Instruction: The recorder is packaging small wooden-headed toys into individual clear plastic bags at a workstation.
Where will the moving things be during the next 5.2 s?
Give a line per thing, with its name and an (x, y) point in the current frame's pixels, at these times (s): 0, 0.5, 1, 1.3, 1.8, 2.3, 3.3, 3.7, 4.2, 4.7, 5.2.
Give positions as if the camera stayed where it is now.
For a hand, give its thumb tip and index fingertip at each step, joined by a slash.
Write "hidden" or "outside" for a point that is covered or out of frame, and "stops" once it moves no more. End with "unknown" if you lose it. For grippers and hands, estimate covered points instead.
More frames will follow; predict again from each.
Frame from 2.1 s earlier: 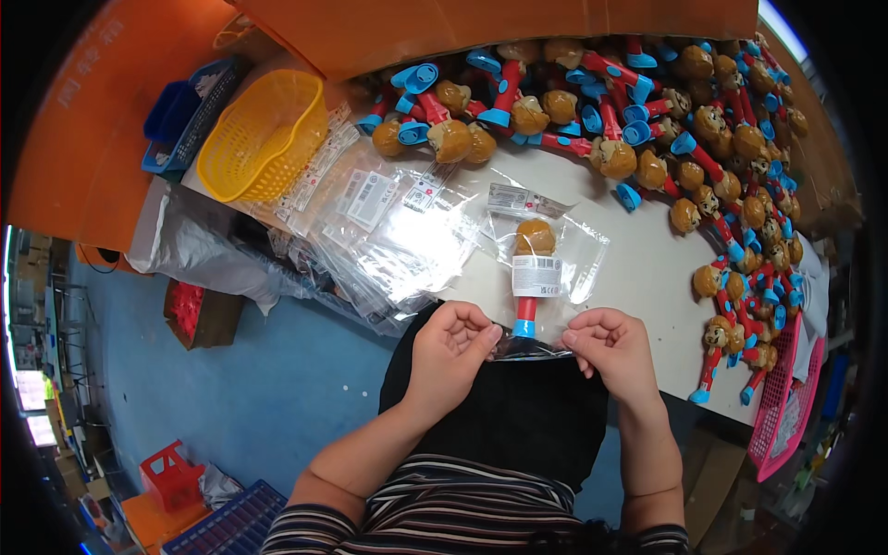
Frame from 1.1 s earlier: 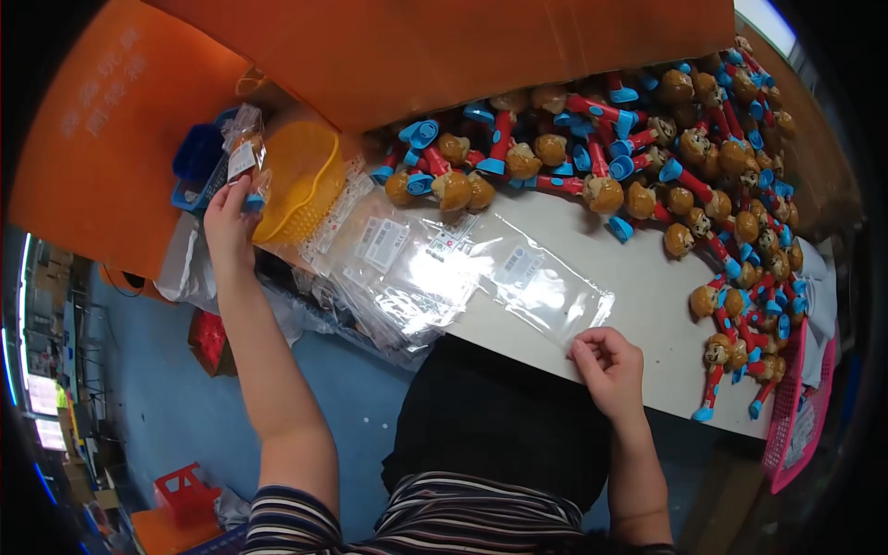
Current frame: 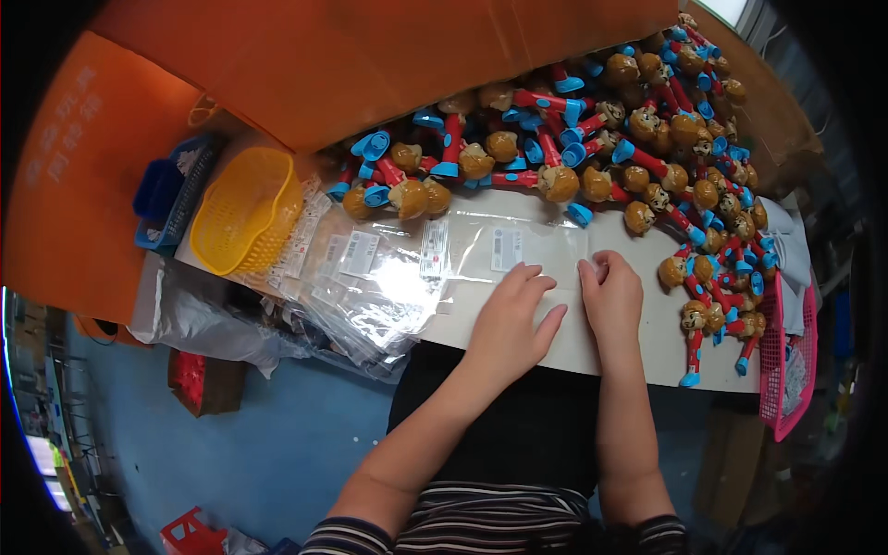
clear plastic bag with label: (511, 250) (489, 270) (486, 272) (486, 274) (498, 277) (496, 274) (504, 269) (519, 270) (504, 284) stops
brown-headed red and blue toy: (677, 265) (677, 265) (677, 265) (677, 265) (677, 263) (658, 243) (578, 342) (580, 338) (571, 340) (567, 341) (538, 330)
left hand: (553, 308)/(544, 282) (538, 308)/(531, 286) (526, 309)/(528, 298) (533, 324)/(525, 277) (509, 320)/(510, 303) (516, 324)/(518, 314) (544, 324)/(548, 313) (552, 320)/(555, 309) (549, 320)/(548, 312) (547, 325)/(548, 315) (554, 346)/(558, 334)
right hand: (591, 265)/(608, 251) (551, 312)/(548, 314) (543, 298)/(551, 276) (520, 292)/(526, 286) (690, 267)/(683, 251) (664, 253)/(657, 234) (594, 369)/(588, 336) (594, 368)/(588, 348) (587, 378)/(617, 335) (577, 385)/(598, 369) (566, 374)/(576, 347)

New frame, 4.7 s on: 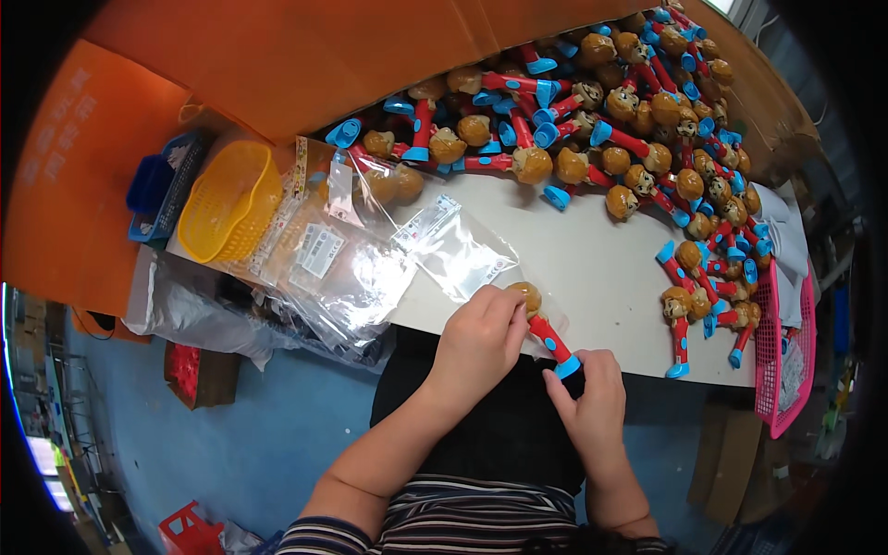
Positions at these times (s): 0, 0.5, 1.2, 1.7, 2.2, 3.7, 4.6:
clear plastic bag with label: (475, 266) (471, 272) (489, 264) (495, 254) (490, 250) (496, 244) (496, 243)
brown-headed red and blue toy: (542, 327) (509, 315) (502, 279) (503, 259) (496, 249) stops
left hand: (519, 309)/(520, 299) (527, 331)/(530, 318) (543, 337)/(547, 322) (533, 332)/(527, 305) (496, 337)/(503, 323) (235, 281)/(240, 286) (485, 353)/(502, 317)
right hand: (555, 374)/(578, 357) (542, 362)/(551, 333) (553, 331)/(570, 296) (542, 309)/(550, 284) (543, 315)/(547, 302) (554, 305)/(549, 316) (562, 315)/(556, 297)

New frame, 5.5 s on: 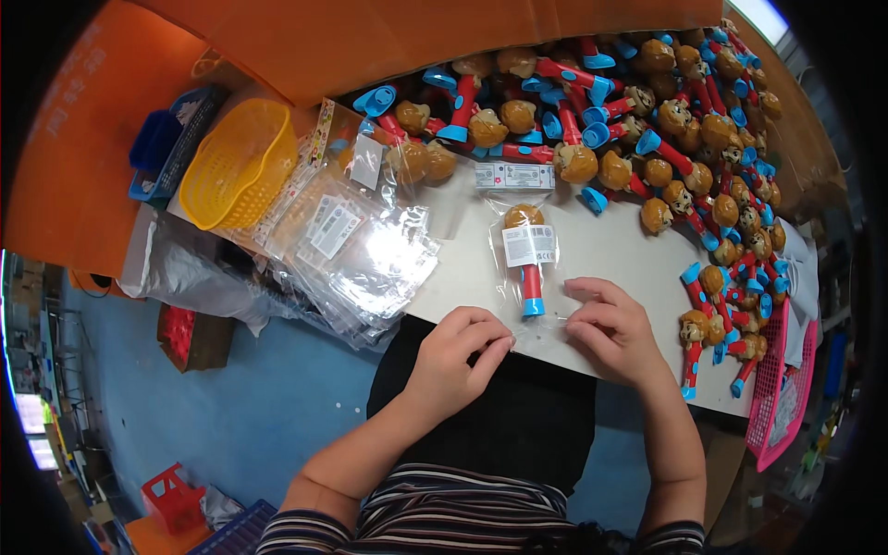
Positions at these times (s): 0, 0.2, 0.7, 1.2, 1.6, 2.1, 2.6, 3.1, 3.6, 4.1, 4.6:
clear plastic bag with label: (526, 250) (524, 257) (524, 265) (526, 264) (530, 264) (541, 260) (548, 261) (448, 328) (245, 277) hidden hidden
brown-headed red and blue toy: (529, 261) (526, 269) (527, 277) (529, 276) (531, 278) (538, 272) (545, 274) (445, 332) (247, 284) hidden hidden
left hand: (501, 343)/(504, 335) (497, 343)/(501, 339) (498, 342)/(494, 331) (502, 316)/(492, 302) (502, 311)/(494, 294) (502, 320)/(487, 299) (527, 307)/(493, 268) (424, 375)/(390, 304) (257, 292)/(246, 293) (414, 280)/(386, 240) (425, 184)/(394, 128)
right hand: (574, 328)/(575, 323) (572, 328)/(569, 327) (572, 330)/(581, 323) (565, 322)/(559, 319) (566, 321)/(561, 323) (566, 322)/(561, 326) (571, 322)/(567, 328) (584, 333)/(580, 341) (582, 315)/(577, 324) (582, 306)/(580, 315) (575, 314)/(577, 314)

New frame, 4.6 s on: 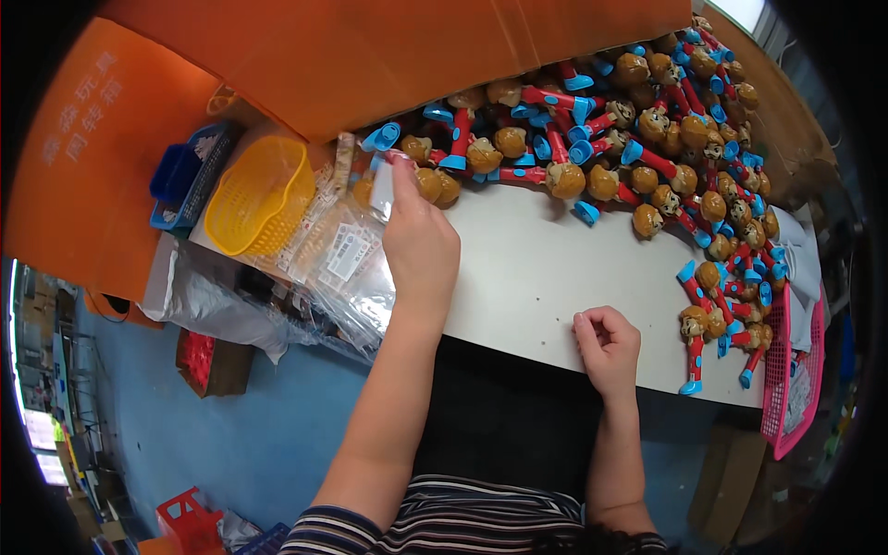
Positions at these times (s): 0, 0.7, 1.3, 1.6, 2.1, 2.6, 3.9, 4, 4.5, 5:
clear plastic bag with label: (384, 190) (517, 257) (547, 284) (547, 274) (496, 308) (504, 288) (513, 269) (524, 266) (531, 260) (533, 262)
brown-headed red and blue toy: (694, 350) (694, 350) (694, 350) (694, 350) (694, 350) (694, 350) (694, 350) (694, 350) (656, 345) (601, 350)
left hand: (430, 210)/(399, 161) (529, 320)/(522, 275) (506, 312)/(508, 274) (491, 321)/(505, 297) (486, 331)/(453, 277) (482, 324)/(445, 274) (502, 331)/(511, 315) (526, 331)/(533, 317) (552, 324)/(555, 317) (558, 318)/(560, 310)
right hand: (577, 320)/(579, 320) (555, 309)/(552, 291) (555, 313)/(554, 291) (541, 300)/(528, 292) (533, 325)/(524, 295) (547, 310)/(545, 330) (619, 351)/(616, 345) (706, 366)/(714, 362) (654, 374)/(658, 365) (607, 377)/(620, 356)

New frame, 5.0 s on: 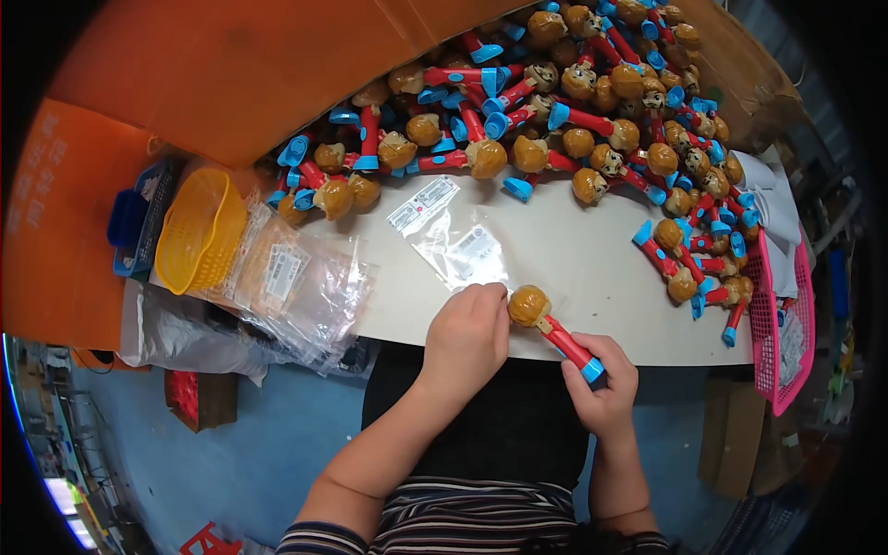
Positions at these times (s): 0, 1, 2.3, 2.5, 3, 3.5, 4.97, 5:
clear plastic bag with label: (462, 253) (456, 261) (428, 267) (434, 258) (436, 256) (440, 254) stops
brown-headed red and blue toy: (555, 333) (529, 311) (439, 272) (436, 265) (437, 267) (441, 265) stops
left hand: (503, 306)/(503, 297) (511, 315)/(511, 305) (493, 333)/(495, 322) (483, 330)/(482, 319) (504, 349)/(501, 334) (506, 343)/(504, 330) (320, 278)/(317, 248) (376, 315)/(388, 286)
right hand: (568, 361)/(579, 336) (561, 354)/(571, 330) (507, 339)/(501, 317) (516, 336)/(509, 324) (517, 311)/(512, 305) (514, 319)/(508, 307) (522, 312)/(530, 309) (522, 313)/(529, 309)

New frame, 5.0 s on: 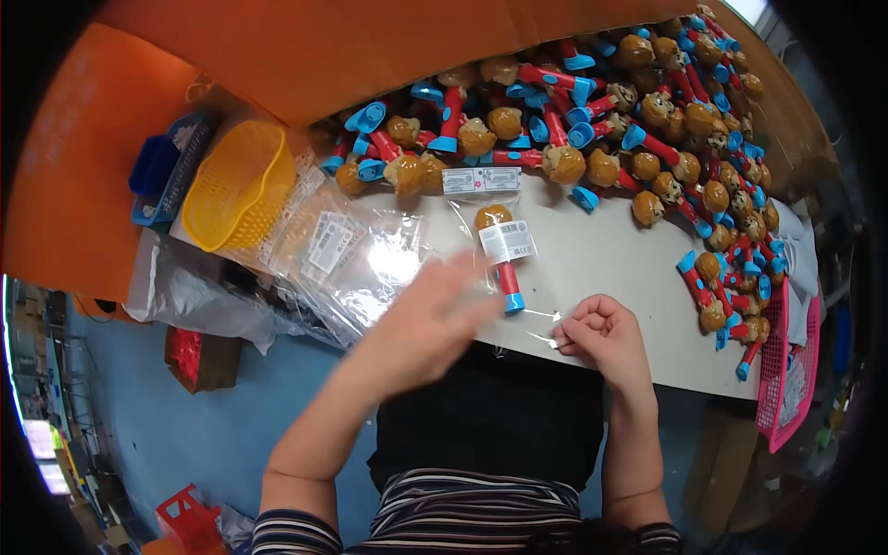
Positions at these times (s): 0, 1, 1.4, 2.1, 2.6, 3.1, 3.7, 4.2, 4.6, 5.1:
clear plastic bag with label: (505, 250) (508, 253) (513, 253) (513, 260) (510, 273) (514, 271) (509, 273) (500, 278) (500, 279) (528, 292)
brown-headed red and blue toy: (504, 258) (507, 260) (514, 262) (516, 272) (514, 284) (518, 283) (513, 284) (505, 289) (506, 290) (524, 310)
left hand: (433, 301)/(455, 273) (500, 355)/(518, 345) (493, 354)/(500, 345) (500, 351)/(505, 343) (503, 357)/(507, 352) (502, 332)/(493, 309) (499, 339)/(481, 329) (492, 331)/(472, 314) (505, 355)/(484, 350) (516, 353)/(484, 317)
right hand: (571, 320)/(578, 317) (568, 330)/(564, 320) (572, 327)/(575, 316) (576, 328)/(576, 320) (569, 327)/(573, 330) (568, 327)/(577, 324) (566, 326)/(577, 324) (565, 329)/(577, 325) (562, 323)/(558, 315) (547, 363)/(533, 332)

